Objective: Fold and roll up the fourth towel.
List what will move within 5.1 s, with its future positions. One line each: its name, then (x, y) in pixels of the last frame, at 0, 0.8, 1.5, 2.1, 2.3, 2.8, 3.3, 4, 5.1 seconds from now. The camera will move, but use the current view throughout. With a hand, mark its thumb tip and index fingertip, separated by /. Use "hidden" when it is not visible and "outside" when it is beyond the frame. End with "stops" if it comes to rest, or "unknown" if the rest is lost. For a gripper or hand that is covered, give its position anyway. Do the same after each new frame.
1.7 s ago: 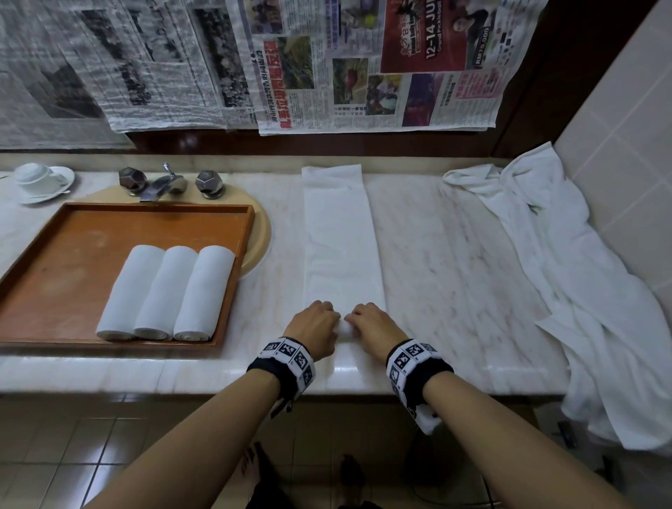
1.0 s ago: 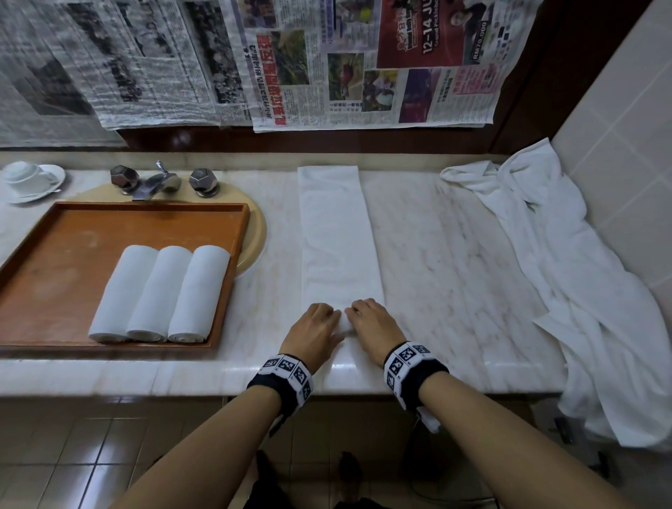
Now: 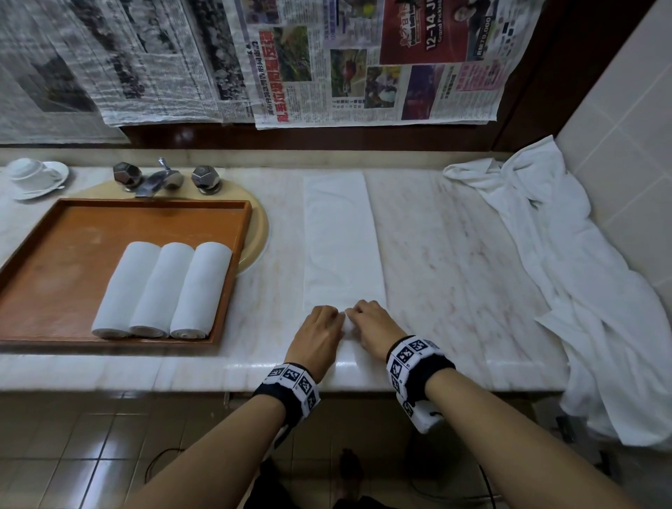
white hand towel: (343, 257) (343, 263) (343, 266) (343, 266) (344, 268) (345, 268) (345, 280) (345, 278) (348, 286)
left hand: (334, 343)/(342, 328) (331, 359)/(344, 335) (332, 337)/(347, 318) (329, 331)/(345, 313) (328, 330)/(345, 309) (337, 310)/(349, 297) (329, 342)/(343, 318) (324, 327)/(340, 301) (332, 324)/(342, 308)
right hand: (361, 325)/(346, 305) (362, 325)/(349, 314) (359, 333)/(352, 319) (361, 339)/(355, 315) (360, 322)/(350, 309) (357, 333)/(354, 308) (361, 320)/(346, 304) (364, 310)/(347, 290) (358, 314)/(357, 298)

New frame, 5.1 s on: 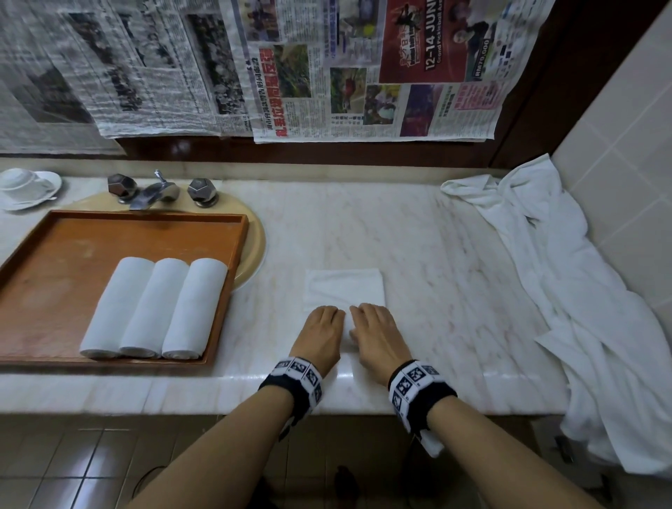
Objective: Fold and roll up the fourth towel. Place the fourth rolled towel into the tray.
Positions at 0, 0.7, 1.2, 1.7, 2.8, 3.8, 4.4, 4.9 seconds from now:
white hand towel: (345, 304) (347, 312) (347, 331) (350, 329) (348, 321) (46, 283) (89, 305) (93, 305)
left hand: (328, 344)/(340, 327) (336, 321)/(343, 311) (327, 374)/(335, 326) (338, 345)/(339, 309) (345, 342)/(342, 313) (69, 303)/(34, 295) (96, 289)/(77, 311) (84, 289)/(80, 310)
right hand: (355, 334)/(354, 316) (363, 351)/(354, 326) (354, 322)/(347, 313) (364, 349)/(359, 297) (346, 348)/(356, 315) (172, 311)/(203, 276) stops

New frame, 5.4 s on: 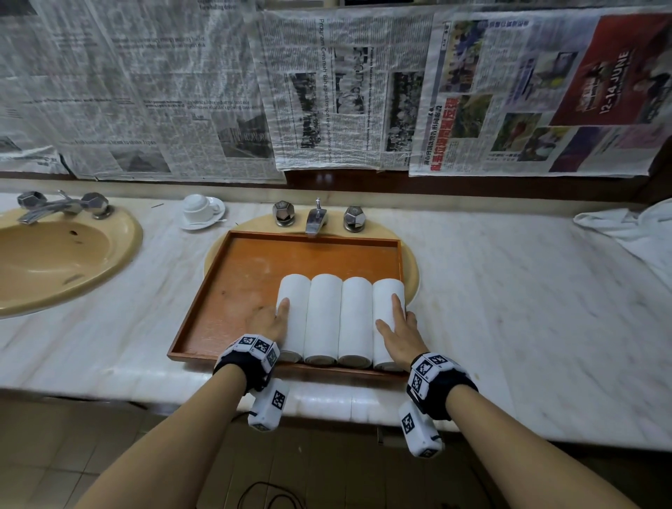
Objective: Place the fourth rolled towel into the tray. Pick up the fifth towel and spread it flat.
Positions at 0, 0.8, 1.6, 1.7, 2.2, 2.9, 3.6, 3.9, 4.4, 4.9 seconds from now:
white hand towel: hidden hidden outside outside outside outside outside outside (653, 228) (541, 336)
left hand: (285, 298)/(277, 323) (638, 271)/(620, 284) outside outside outside outside unknown
right hand: (378, 317)/(394, 294) (661, 294)/(650, 286) outside outside outside outside unknown

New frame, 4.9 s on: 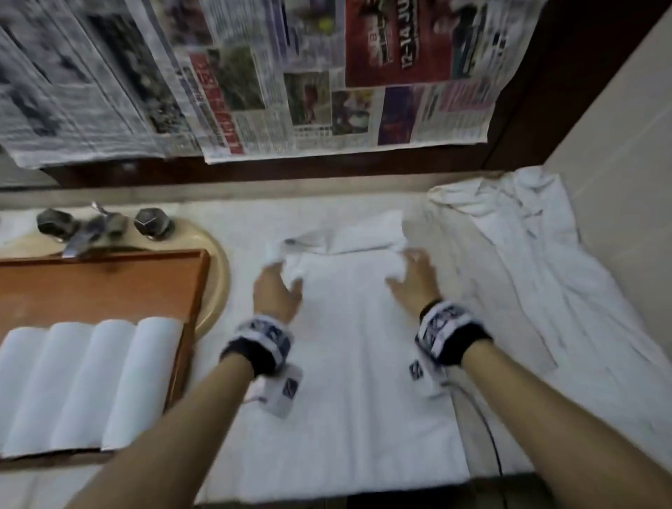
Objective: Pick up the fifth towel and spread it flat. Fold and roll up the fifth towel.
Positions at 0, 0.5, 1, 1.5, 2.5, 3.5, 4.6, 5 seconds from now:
white hand towel: (352, 357) (351, 350) (348, 357) (348, 359) (349, 357) (351, 347) (346, 310) (344, 301)
left hand: (300, 279)/(286, 267) (342, 340)/(331, 312) (298, 388)/(287, 355) (277, 408)/(259, 375) (290, 351)/(265, 333) (305, 296)/(287, 274) (321, 234)/(310, 222) (317, 236)/(314, 221)
right hand: (386, 279)/(399, 261) (350, 349)/(350, 320) (397, 381)/(408, 348) (422, 403)/(440, 370) (399, 345)/(418, 318) (386, 298)/(396, 271) (358, 238)/(362, 217) (371, 237)/(370, 216)

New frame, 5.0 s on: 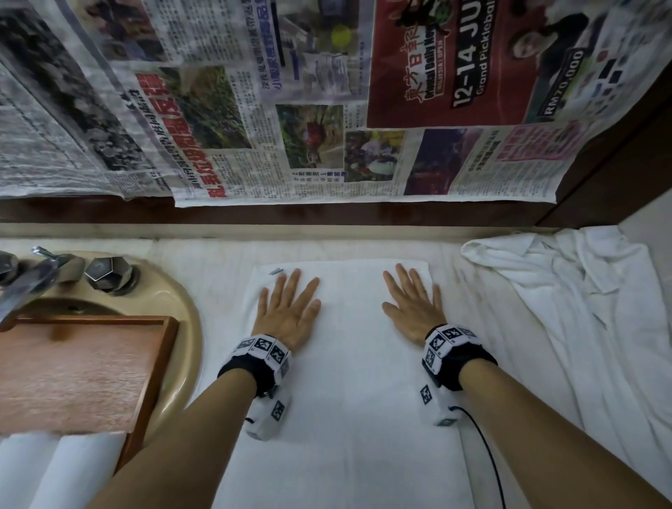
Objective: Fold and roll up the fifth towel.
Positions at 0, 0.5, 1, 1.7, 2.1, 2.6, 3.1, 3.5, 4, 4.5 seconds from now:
white hand towel: (346, 390) (344, 387) (344, 440) (339, 473) (339, 481) (336, 489) (338, 475) (340, 451) (341, 421) (344, 425)
left hand: (317, 301)/(316, 278) (281, 294)/(265, 270) (270, 355)/(256, 325) (326, 478)/(329, 430) outside/(313, 481) outside (313, 502)/(302, 449) (300, 382)/(288, 348) (269, 336)/(255, 307) (270, 338)/(256, 312)
right hand: (387, 303)/(387, 273) (405, 297)/(413, 269) (403, 359)/(424, 326) (350, 490)/(352, 432) outside/(356, 476) outside outside/(347, 458) (355, 380)/(360, 344) (415, 284)/(413, 261) (409, 274)/(404, 268)

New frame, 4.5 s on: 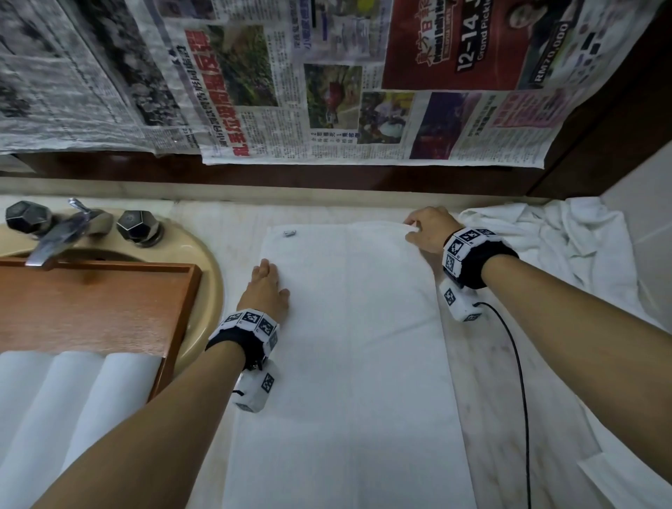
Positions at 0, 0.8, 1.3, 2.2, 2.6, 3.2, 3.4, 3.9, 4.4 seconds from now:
white hand towel: (349, 365) (322, 373) (299, 363) (300, 352) (299, 352) (295, 375) (290, 395) (290, 404) (288, 417)
left hand: (283, 289)/(270, 267) (350, 298)/(341, 315) (261, 294)/(255, 318) (248, 289)/(249, 300) (256, 292)/(257, 307) (259, 290)/(248, 297) (267, 335)/(257, 327) (255, 430)/(271, 430) (251, 495)/(278, 488)
right hand: (410, 234)/(405, 230) (369, 221)/(353, 221) (284, 219)/(288, 223) (291, 226)/(291, 221) (283, 273)/(272, 248) (314, 310)/(308, 297) (320, 358)/(317, 334) (323, 394)/(321, 353) (327, 481)/(324, 390)

